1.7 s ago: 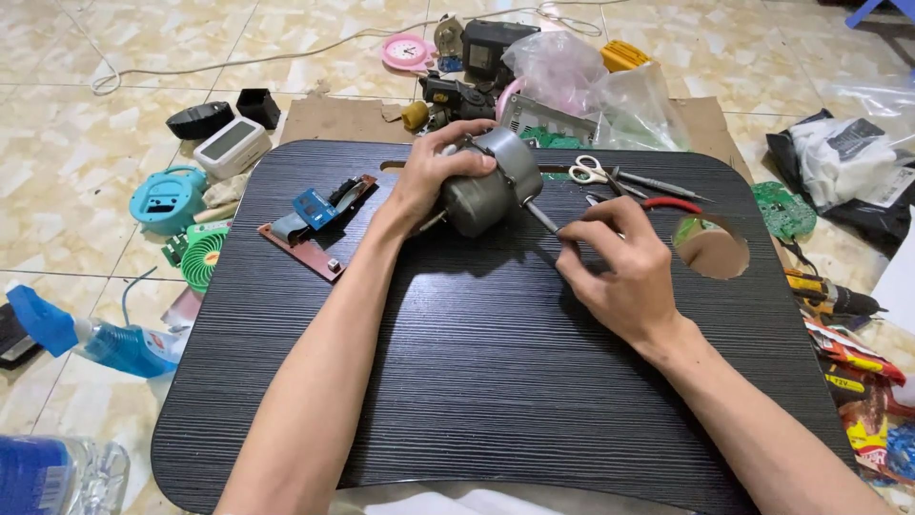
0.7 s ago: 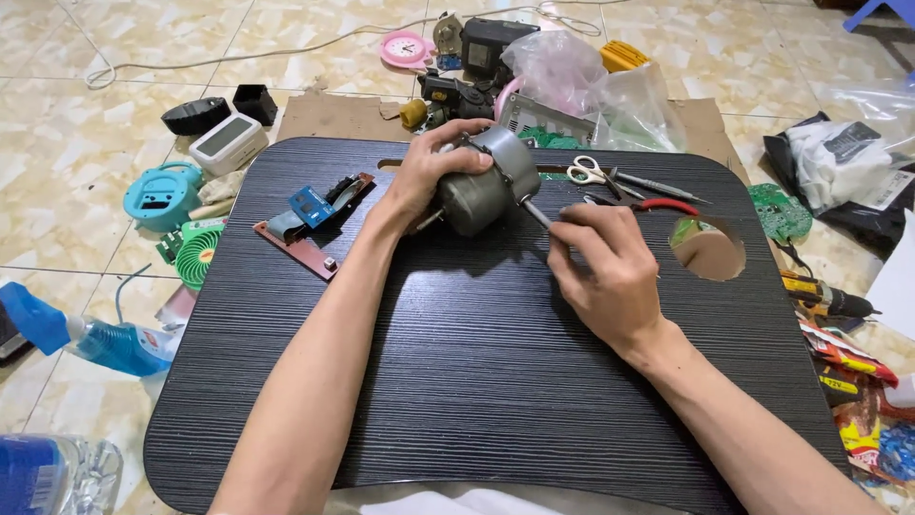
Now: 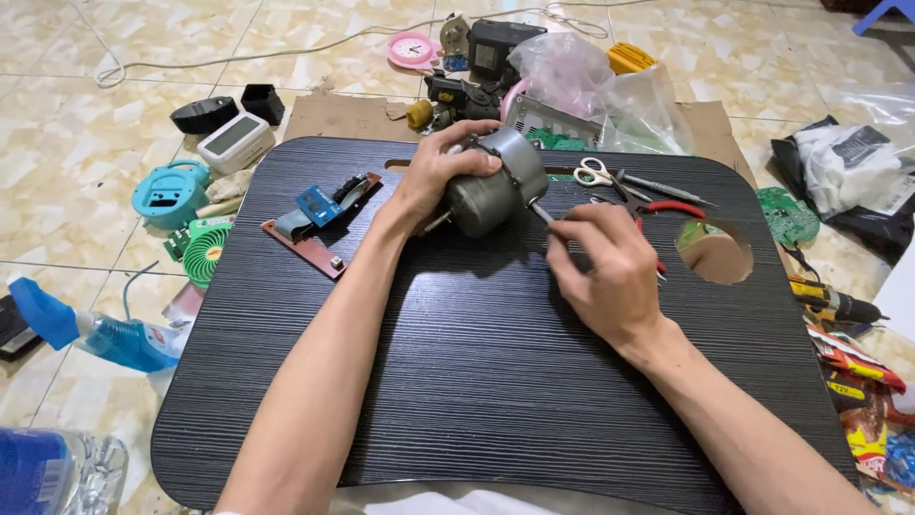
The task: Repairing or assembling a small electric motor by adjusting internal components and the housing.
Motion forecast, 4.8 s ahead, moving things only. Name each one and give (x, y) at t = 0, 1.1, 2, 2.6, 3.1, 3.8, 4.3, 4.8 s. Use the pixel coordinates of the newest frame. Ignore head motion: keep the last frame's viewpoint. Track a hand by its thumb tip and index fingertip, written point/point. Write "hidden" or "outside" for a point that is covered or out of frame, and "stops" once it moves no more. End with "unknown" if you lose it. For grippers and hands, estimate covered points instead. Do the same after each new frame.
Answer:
small dark sandpaper piece: hidden (549, 262) (562, 263) (570, 264) hidden hidden (571, 238) (572, 238)
right hand: (558, 229)/(553, 226) (537, 242)/(534, 242) (585, 219)/(578, 221) (552, 240)/(545, 237) (568, 224)/(562, 224) (594, 218)/(575, 213) (552, 227)/(557, 227) (550, 231)/(555, 230)

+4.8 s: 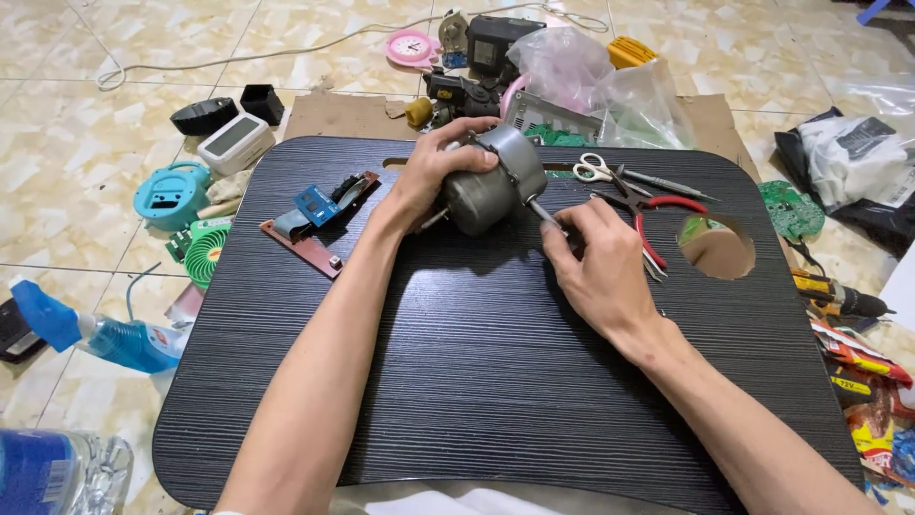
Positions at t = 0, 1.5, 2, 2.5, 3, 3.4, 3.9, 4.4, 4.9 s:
gray metal electric motor: (495, 180) (495, 178) (493, 179) (493, 180) (492, 180) (498, 177) (499, 171) (506, 163) (495, 164)
white tissue wad: (453, 146) (446, 141) hidden hidden hidden (414, 181) (420, 149) (474, 108) (445, 121)
small dark sandpaper piece: (570, 235) hidden (563, 193) (546, 215) (557, 227) (554, 228) (541, 218) (533, 216) (531, 217)
left hand: (502, 170)/(509, 124) (498, 154)/(501, 121) (497, 150)/(508, 123) (496, 141)/(505, 124) (464, 129)/(476, 136) (455, 152)/(445, 150) (481, 135)/(453, 116) (529, 127)/(492, 98) (453, 119)/(474, 107)
right hand: (549, 227)/(554, 226) (556, 221)/(557, 230) (564, 205)/(568, 183) (549, 225)/(553, 208) (548, 231)/(554, 216) (547, 225)/(553, 216) (540, 213)/(549, 211) (539, 218)/(545, 212) (543, 216)/(540, 206)

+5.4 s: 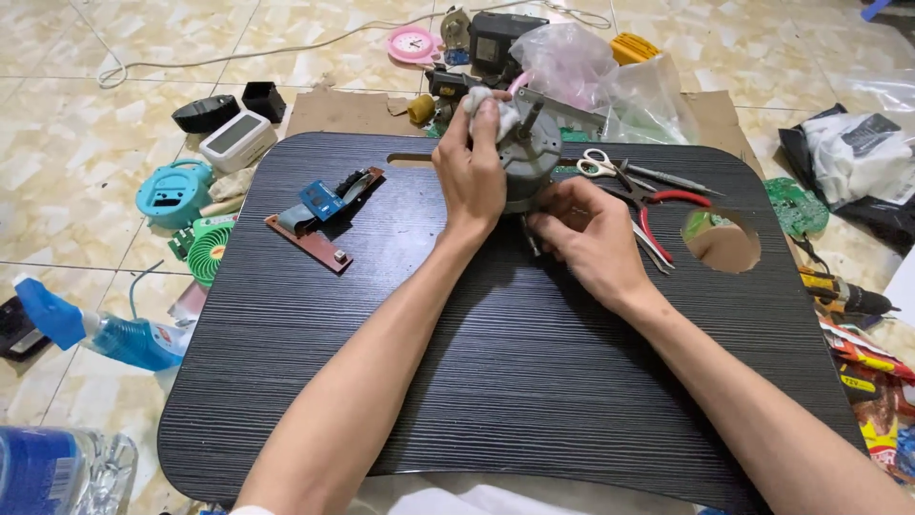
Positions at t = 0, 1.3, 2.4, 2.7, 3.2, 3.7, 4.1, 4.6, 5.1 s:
right hand: (536, 224)/(537, 212) (531, 229)/(538, 213) (535, 235)/(539, 219) (530, 248)/(532, 230) (534, 238)/(538, 222) (532, 241)/(536, 222) (530, 245)/(533, 229) stops

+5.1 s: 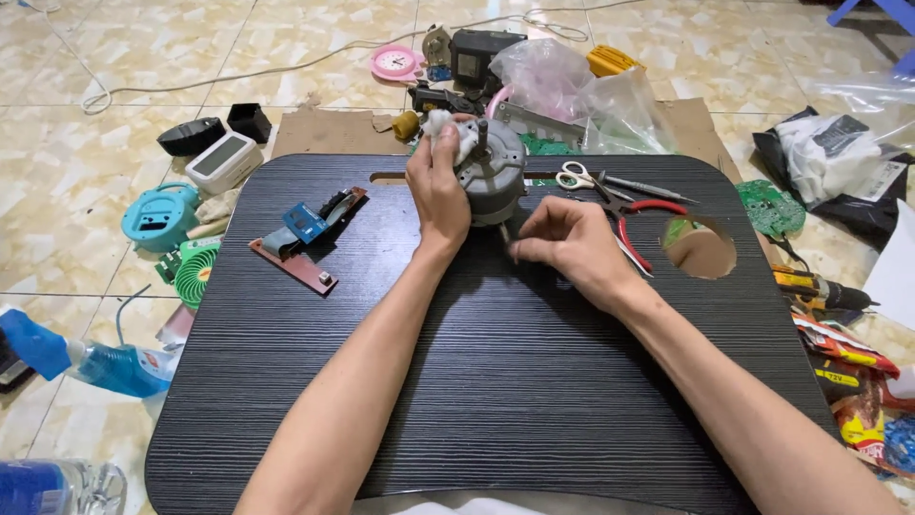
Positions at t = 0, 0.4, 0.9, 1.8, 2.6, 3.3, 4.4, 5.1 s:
small dark sandpaper piece: (510, 243) (513, 248) (514, 251) (508, 237) (506, 233) (505, 231) (495, 236) (482, 250)
right hand: (510, 254)/(511, 239) (512, 260)/(513, 243) (511, 261)/(513, 245) (506, 250)/(510, 234) (499, 241)/(507, 227) (502, 239)/(510, 226) (519, 247)/(505, 242) (510, 260)/(492, 256)

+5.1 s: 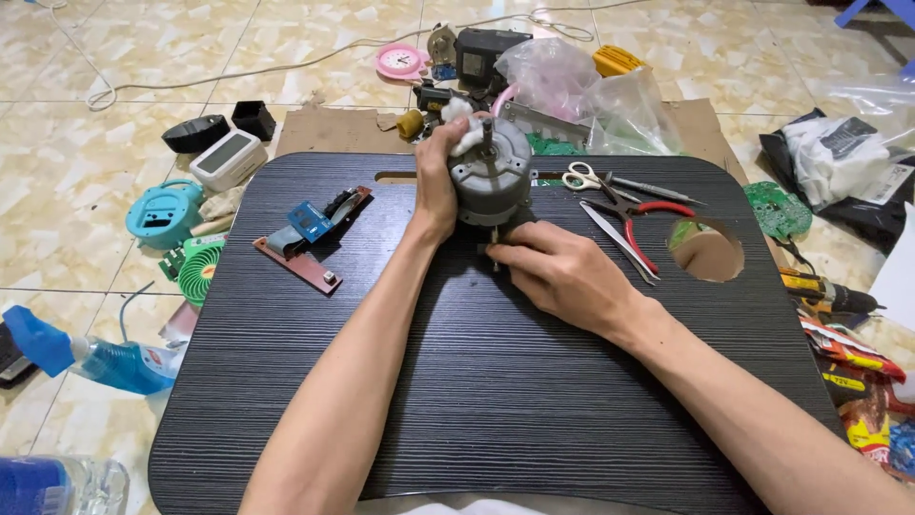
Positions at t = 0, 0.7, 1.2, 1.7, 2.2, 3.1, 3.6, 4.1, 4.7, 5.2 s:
right hand: (513, 261)/(495, 256) (504, 253)/(493, 246) (500, 258)/(489, 250) (506, 267)/(497, 262) (499, 274)/(487, 270) (494, 270)/(484, 269) (499, 271)/(489, 262) (506, 256)/(495, 252) (498, 265)/(493, 261) (502, 267)/(495, 252)

